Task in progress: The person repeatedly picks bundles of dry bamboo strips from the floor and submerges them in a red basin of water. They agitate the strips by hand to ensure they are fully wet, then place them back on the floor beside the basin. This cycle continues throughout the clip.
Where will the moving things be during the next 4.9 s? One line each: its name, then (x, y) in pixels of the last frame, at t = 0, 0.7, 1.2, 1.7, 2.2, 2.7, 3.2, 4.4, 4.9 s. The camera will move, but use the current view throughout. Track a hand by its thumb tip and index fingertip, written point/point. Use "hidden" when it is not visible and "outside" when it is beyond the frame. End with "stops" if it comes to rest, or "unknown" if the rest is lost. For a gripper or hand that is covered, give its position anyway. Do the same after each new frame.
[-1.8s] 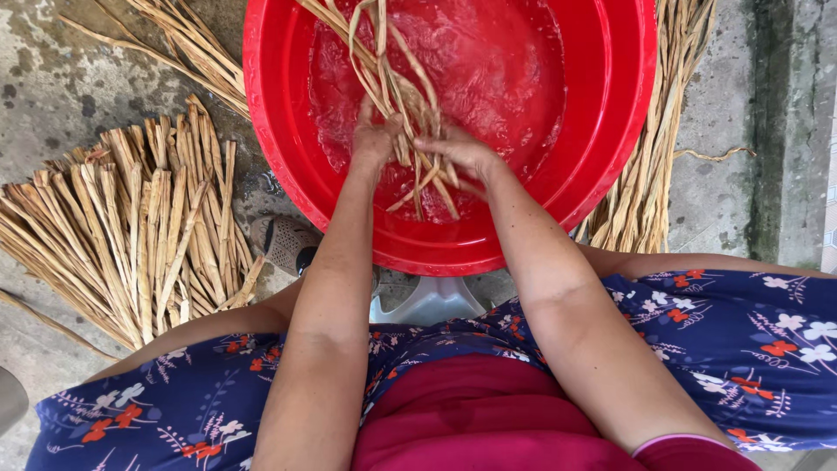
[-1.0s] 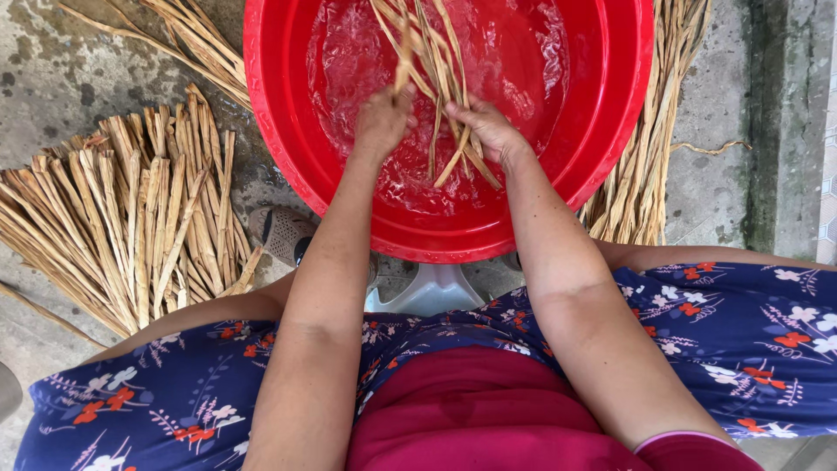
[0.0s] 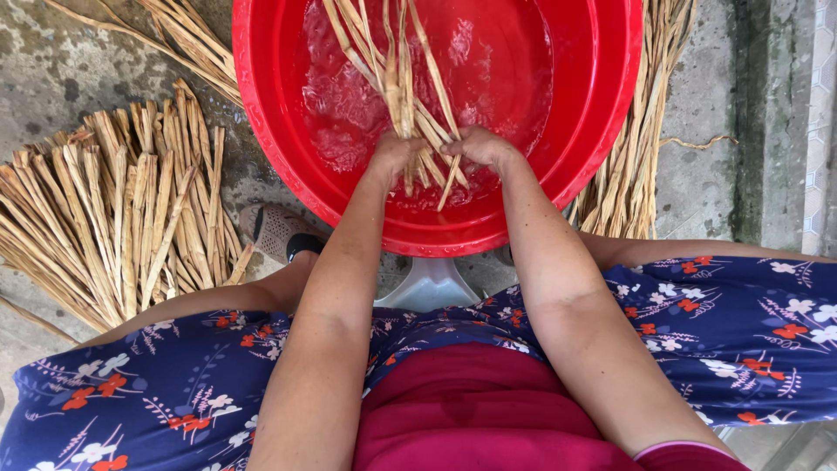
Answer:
bundle of long tan strips: (399, 79) (391, 80) (400, 82) (411, 83) (431, 61) (437, 55) (451, 116) (461, 100) (407, 34)
left hand: (430, 143)/(417, 138) (412, 143)/(391, 129) (420, 153)/(411, 146) (434, 179)/(432, 169) (438, 147)/(430, 128) (435, 177)/(431, 179) (391, 206)/(375, 187) (417, 211)/(395, 229) (357, 138)/(360, 120)
right hand: (445, 147)/(444, 144) (437, 158)/(435, 160) (429, 157)/(430, 156) (436, 193)/(440, 192) (422, 164)/(414, 161) (406, 135)/(410, 125) (510, 45)/(488, 49) (433, 96)/(426, 97) (480, 64)/(465, 65)

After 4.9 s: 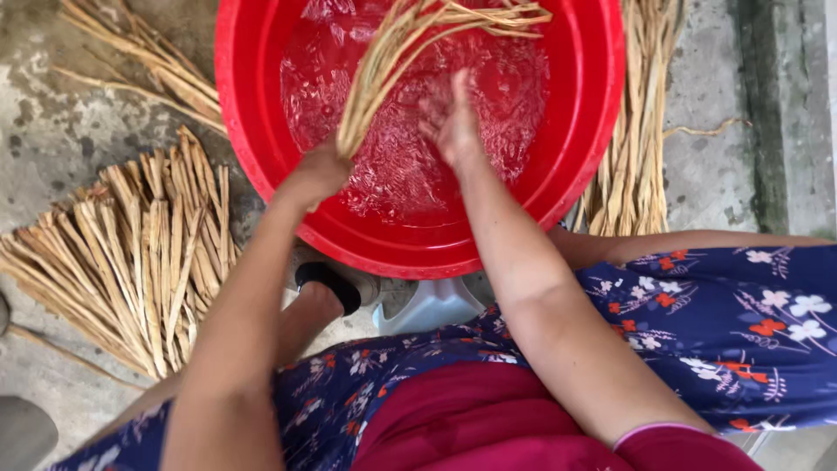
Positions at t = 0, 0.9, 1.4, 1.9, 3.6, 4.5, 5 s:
bundle of long tan strips: (386, 55) (427, 94) (398, 74) (421, 72) (815, 185) hidden hidden
left hand: (349, 162)/(350, 143) (452, 202)/(438, 210) (388, 157)/(389, 153) (413, 190)/(396, 168) outside outside (170, 137)/(176, 138)
right hand: (460, 75)/(450, 75) (436, 120)/(431, 124) (376, 130)/(374, 132) (408, 148)/(407, 151) (797, 132)/(781, 111) (653, 185)/(675, 169) (598, 37)/outside

